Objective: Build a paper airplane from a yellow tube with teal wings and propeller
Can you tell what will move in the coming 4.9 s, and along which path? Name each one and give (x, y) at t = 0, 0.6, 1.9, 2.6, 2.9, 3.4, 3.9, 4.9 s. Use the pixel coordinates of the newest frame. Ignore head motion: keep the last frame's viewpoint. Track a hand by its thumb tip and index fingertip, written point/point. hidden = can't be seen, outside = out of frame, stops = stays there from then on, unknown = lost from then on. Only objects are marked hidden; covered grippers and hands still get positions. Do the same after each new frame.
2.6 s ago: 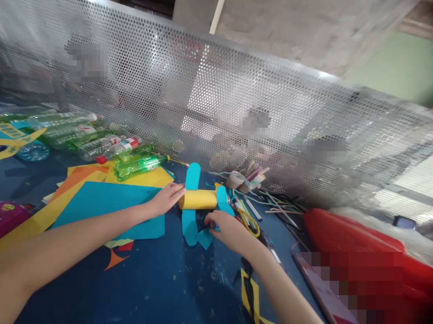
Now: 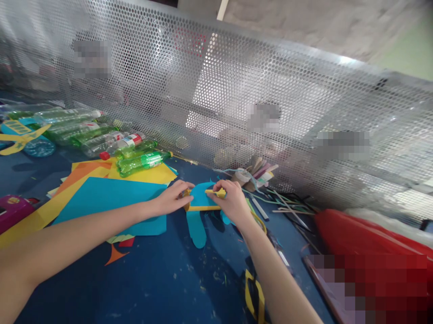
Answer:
blue hot glue gun: (274, 245) (274, 245) (274, 245) (274, 245) (274, 245) (274, 245) (274, 245) (287, 265)
small teal paper rectangle: (202, 200) (202, 200) (203, 196) (201, 196) (200, 196) (202, 198) (204, 192) (202, 190)
left hand: (193, 197)/(196, 190) (193, 197)/(194, 190) (195, 196)/(193, 182) (194, 201)/(196, 192) (193, 201)/(189, 193) (195, 206)/(197, 192) (195, 202)/(199, 189) (272, 270)/(269, 268)
right hand: (209, 192)/(214, 194) (207, 197)/(204, 197) (214, 198)/(211, 192) (210, 194)/(205, 190) (211, 195)/(207, 190) (205, 202)/(205, 193) (235, 187)/(234, 191) (268, 187)/(264, 200)

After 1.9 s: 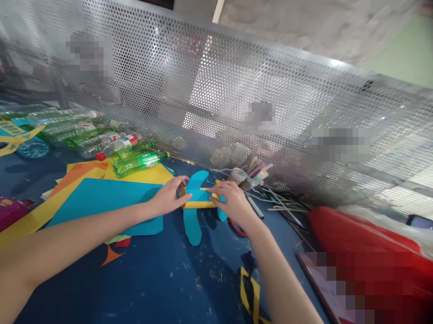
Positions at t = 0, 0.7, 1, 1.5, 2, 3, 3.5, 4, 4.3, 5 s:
yellow tube airplane with teal wings: (201, 203) (200, 203) (199, 203) (200, 205) (202, 198) (200, 197) stops
blue hot glue gun: (271, 246) (271, 246) (271, 246) (271, 246) (271, 246) (280, 260) (293, 195) (282, 193) (271, 201) (217, 210)
small teal paper rectangle: (199, 195) (197, 195) (197, 195) (199, 197) (200, 192) (198, 189) stops
left hand: (191, 195)/(190, 182) (190, 200)/(192, 192) (190, 200)/(185, 193) (192, 206)/(193, 192) (192, 202)/(195, 189) (267, 266)/(264, 264) (282, 219)/(280, 212) (279, 228)/(272, 211) (203, 198)/(204, 186) (189, 187)/(196, 187)
right hand: (211, 197)/(207, 191) (206, 194)/(202, 190) (207, 194)/(203, 189) (201, 201)/(202, 193) (231, 186)/(230, 190) (261, 185)/(258, 198) (238, 230)/(252, 248) (271, 187)/(263, 190) (255, 197)/(251, 196) (205, 212)/(207, 230)

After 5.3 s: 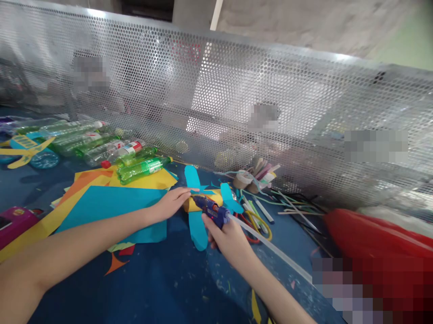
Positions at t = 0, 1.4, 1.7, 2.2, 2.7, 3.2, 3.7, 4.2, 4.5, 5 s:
blue hot glue gun: (214, 212) (216, 211) (225, 209) (234, 206) (239, 204) (237, 202) (223, 206) (216, 209) (219, 208) (237, 205)
right hand: (203, 214)/(208, 232) (204, 213)/(212, 235) (212, 211)/(217, 229) (222, 209)/(228, 224) (224, 207)/(235, 228) (223, 204)/(231, 224) (210, 207)/(216, 227) (205, 212)/(210, 234) (207, 210)/(213, 231) (223, 202)/(225, 218)

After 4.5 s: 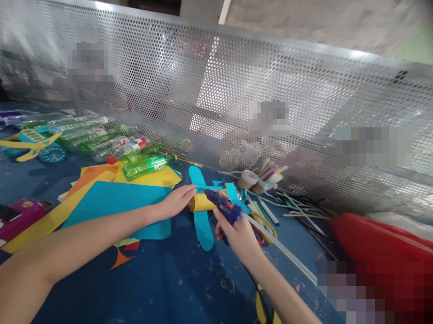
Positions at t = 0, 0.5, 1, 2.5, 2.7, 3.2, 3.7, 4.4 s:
blue hot glue gun: (227, 208) (246, 205) (270, 226) (296, 254) stops
small teal paper rectangle: (204, 188) (207, 188) (208, 192) (207, 191) (208, 193) (210, 197) (209, 199) (207, 199)
left hand: (195, 189)/(199, 187) (195, 190)/(199, 187) (197, 189)/(202, 189) (195, 189)/(204, 192) (195, 191)/(204, 192) (203, 206)/(205, 198) (202, 203)/(205, 200) (200, 207)/(203, 198)
right hand: (213, 209)/(218, 231) (229, 202)/(231, 218) (275, 212)/(257, 216) (272, 278)/(271, 270) (250, 229)/(243, 223) (222, 194)/(218, 194) (220, 198)/(217, 197) (211, 202)/(214, 198)

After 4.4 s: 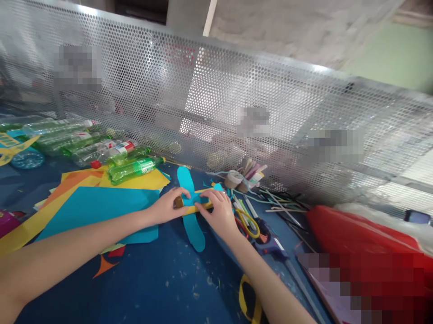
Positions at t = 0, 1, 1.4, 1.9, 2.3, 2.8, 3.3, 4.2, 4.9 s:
right hand: (198, 202)/(200, 198) (197, 205)/(199, 199) (201, 205)/(200, 199) (204, 202)/(203, 198) (196, 206)/(197, 201) (205, 203)/(204, 198) (212, 199)/(205, 198) (206, 201)/(203, 198) (204, 202)/(203, 198)

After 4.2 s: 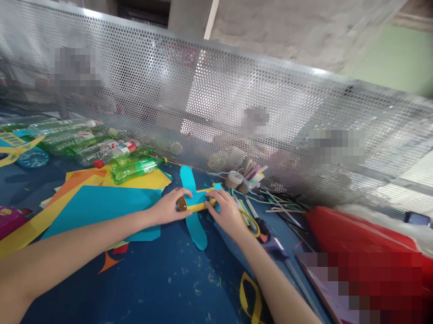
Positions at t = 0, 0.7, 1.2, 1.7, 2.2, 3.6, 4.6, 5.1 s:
yellow tube airplane with teal wings: (197, 206) (196, 206) (193, 207) (192, 206) (196, 208) (195, 194) (200, 197) (200, 194)
small teal paper rectangle: (196, 199) (195, 199) (193, 198) (192, 198) (195, 200) (191, 185) (197, 188) (197, 185)
left hand: (191, 212)/(193, 198) (187, 203)/(191, 195) (186, 198)/(188, 192) (182, 198)/(184, 193) (179, 197)/(183, 192) (175, 182)/(177, 183) (181, 191)/(181, 187) (181, 190)/(180, 182)
right hand: (208, 201)/(205, 197) (206, 202)/(204, 198) (203, 202)/(200, 194) (202, 202)/(199, 194) (208, 200)/(205, 195) (231, 193)/(226, 189) (230, 192)/(225, 187) (231, 191)/(226, 185)

